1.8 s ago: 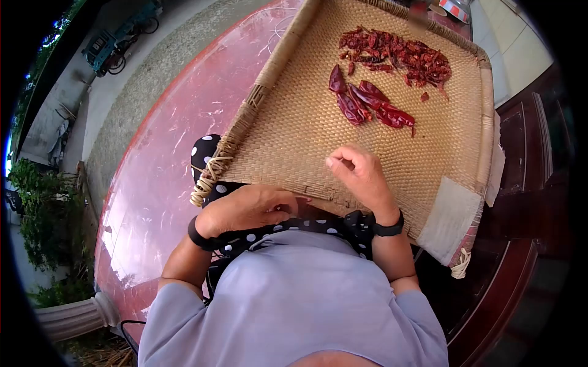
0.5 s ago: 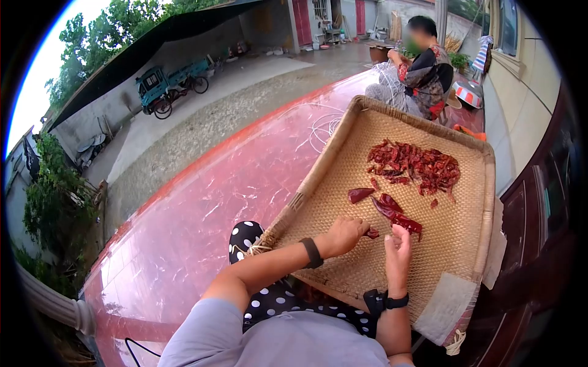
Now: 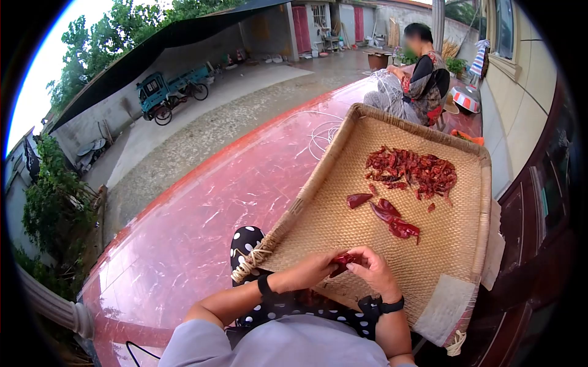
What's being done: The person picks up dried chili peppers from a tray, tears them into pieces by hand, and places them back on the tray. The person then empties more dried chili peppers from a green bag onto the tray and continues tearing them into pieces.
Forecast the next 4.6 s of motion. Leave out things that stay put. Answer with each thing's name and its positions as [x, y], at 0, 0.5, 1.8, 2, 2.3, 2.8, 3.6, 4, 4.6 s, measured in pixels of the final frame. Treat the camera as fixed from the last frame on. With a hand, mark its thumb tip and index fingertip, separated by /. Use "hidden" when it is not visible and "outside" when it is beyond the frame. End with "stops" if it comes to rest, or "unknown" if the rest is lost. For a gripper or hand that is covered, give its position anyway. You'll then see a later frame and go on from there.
dried red chili: [339, 267] [308, 250] hidden hidden hidden hidden hidden hidden hidden
dried red chili: [349, 260] [330, 285] hidden hidden hidden hidden hidden hidden hidden
dried red chili: [389, 207] [389, 207] [389, 207] [389, 207] [382, 216] [369, 230] [323, 228] [322, 245] hidden
long dried red chili: [381, 214] [381, 214] [381, 214] [381, 214] [389, 217] [371, 232] [340, 267] [313, 295] hidden
left hand: [339, 267]/[348, 253] [309, 254]/[315, 244] [351, 231]/[356, 218] [366, 228]/[377, 203] [384, 234]/[393, 207] [363, 236]/[360, 226] [338, 231]/[332, 221] [328, 257]/[332, 238] [315, 313]/[329, 304]
right hand: [348, 267]/[346, 255] [334, 288]/[330, 276] [315, 309]/[319, 301] [313, 303]/[315, 295] [315, 297]/[316, 292] [365, 251]/[371, 240] [349, 267]/[351, 258] [319, 299]/[320, 291] [393, 243]/[383, 245]

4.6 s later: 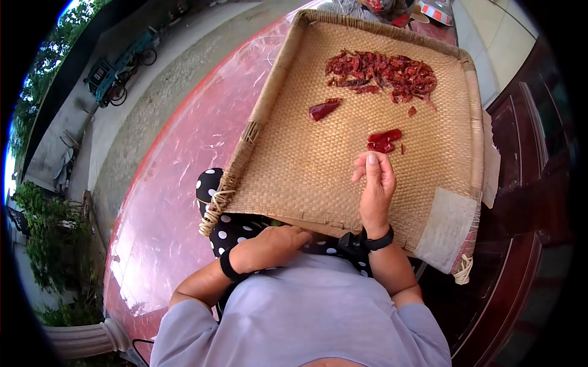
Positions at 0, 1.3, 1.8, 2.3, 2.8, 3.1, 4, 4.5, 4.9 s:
tapered dried red chili: [323, 109] [323, 109] [323, 109] [323, 109] [323, 109] [328, 107] [304, 213] hidden hidden
dried red chili: [381, 147] [331, 178] [278, 188] hidden hidden hidden hidden hidden hidden
dried red chili: [386, 136] [333, 166] [307, 210] [300, 234] hidden hidden hidden hidden hidden
left hand: [298, 253]/[312, 238] [314, 193]/[321, 183] [275, 197]/[281, 184] [278, 243]/[288, 234] [299, 202]/[308, 183] [322, 137]/[326, 127] [296, 217]/[298, 219] [284, 246]/[285, 240] [299, 242]/[308, 231]
right hand: [371, 155]/[359, 158] [350, 168]/[360, 149] [311, 211]/[307, 197] [300, 231]/[302, 224] [331, 169]/[326, 168] [333, 168]/[329, 165] [343, 164]/[343, 156] [338, 167]/[336, 157] [337, 166]/[334, 158]

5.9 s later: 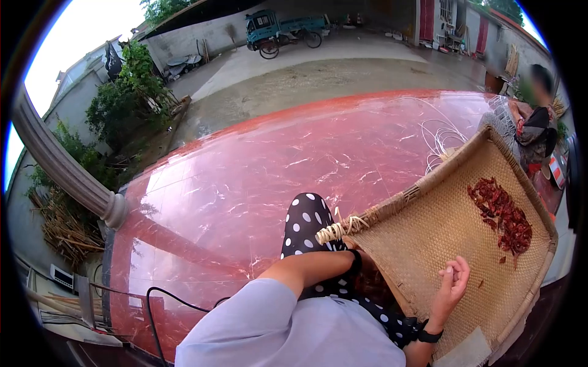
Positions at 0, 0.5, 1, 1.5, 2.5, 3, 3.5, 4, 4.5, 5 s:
green tote bag: hidden hidden [368, 285] [354, 195] [388, 105] [455, 113] [487, 163] [482, 217] [492, 229] [517, 219]
heap of whole dried chilies: hidden hidden hidden [366, 194] hidden hidden hidden [466, 249] [470, 258] [453, 260]
left hand: [376, 279]/[385, 269] [375, 262]/[382, 250] [371, 239]/[375, 226] [354, 189]/[356, 174] [363, 22]/[370, 22] [515, 159]/[508, 148] [523, 274]/[528, 262] [456, 162]/[442, 135] [475, 162]/[470, 161] [513, 158]/[505, 145]
right hand: [451, 269]/[456, 258] [446, 267]/[446, 260] [446, 267]/[445, 262] [447, 268]/[448, 262] [435, 269]/[449, 254] [460, 236]/[498, 215] [498, 246]/[504, 235] [488, 274]/[489, 269] [486, 285]/[485, 278] [493, 283]/[492, 273]

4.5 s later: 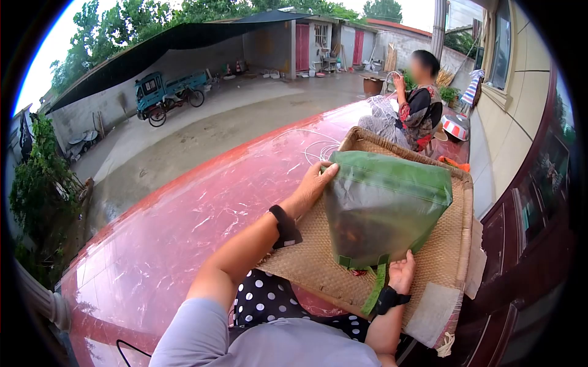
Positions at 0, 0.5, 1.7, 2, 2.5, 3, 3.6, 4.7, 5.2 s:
green tote bag: [384, 206] [399, 187] [370, 148] [356, 157] [338, 172] [267, 168] [224, 162] [275, 230] [305, 300]
heap of whole dried chilies: [366, 237] [349, 243] [357, 233] stops
left hand: [336, 164]/[336, 165] [360, 145]/[353, 139] [270, 116]/[281, 116] [264, 162]/[283, 160] [306, 219]/[277, 169] [214, 163]/[226, 131] [212, 183]/[203, 174] [272, 261]/[279, 259] [299, 305]/[306, 293]
right hand: [410, 250]/[406, 245] [415, 244]/[409, 238] [390, 245]/[400, 217] [356, 235]/[366, 215] [309, 219]/[299, 203] [305, 249]/[305, 230] [306, 305]/[297, 294] [326, 299]/[316, 300] [345, 295]/[331, 295]

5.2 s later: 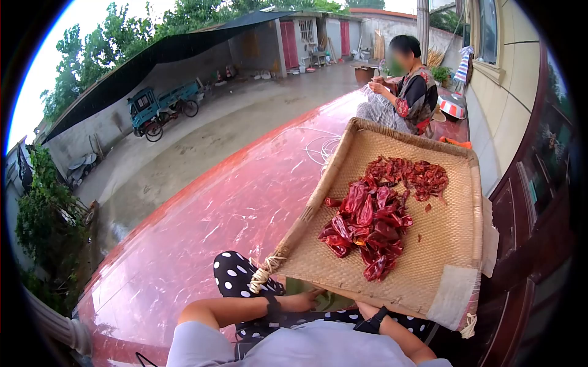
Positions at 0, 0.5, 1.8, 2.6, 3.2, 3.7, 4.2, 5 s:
green tote bag: [323, 297] [325, 296] [326, 291] [330, 296] [330, 297] [329, 298] [327, 298] [340, 303]
left hand: [318, 304]/[324, 290] [326, 297]/[331, 285] [325, 273]/[327, 275] [316, 308]/[317, 307] [319, 306]/[316, 300] [336, 312]/[335, 309] [338, 311]/[337, 308] [333, 306]/[333, 305]
right hand: [363, 288]/[349, 289] [358, 284]/[359, 280] [362, 295]/[363, 290] [352, 299]/[352, 294] [357, 286]/[359, 279] [355, 286]/[357, 279] [356, 286]/[357, 279] [352, 290]/[354, 284]

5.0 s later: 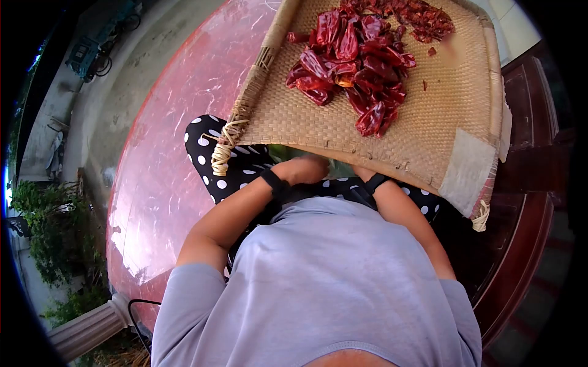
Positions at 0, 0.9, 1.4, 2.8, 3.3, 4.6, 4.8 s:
broad dark red dried chili: hidden [371, 118] [339, 137] hidden hidden hidden hidden
small crumpled dried chili: hidden [388, 115] [377, 118] [379, 120] [381, 113] [320, 164] hidden
left hand: [325, 172]/[324, 170] [353, 137]/[350, 117] [330, 148]/[338, 132] [316, 171]/[328, 165] [320, 176]/[326, 169] [309, 94]/[314, 69] [305, 85]/[310, 76]
right hand: [346, 149]/[346, 141] [371, 149]/[365, 149] [384, 121]/[386, 104] [382, 125]/[388, 117] [376, 132]/[383, 118] [339, 161]/[339, 153] [342, 162]/[340, 156]

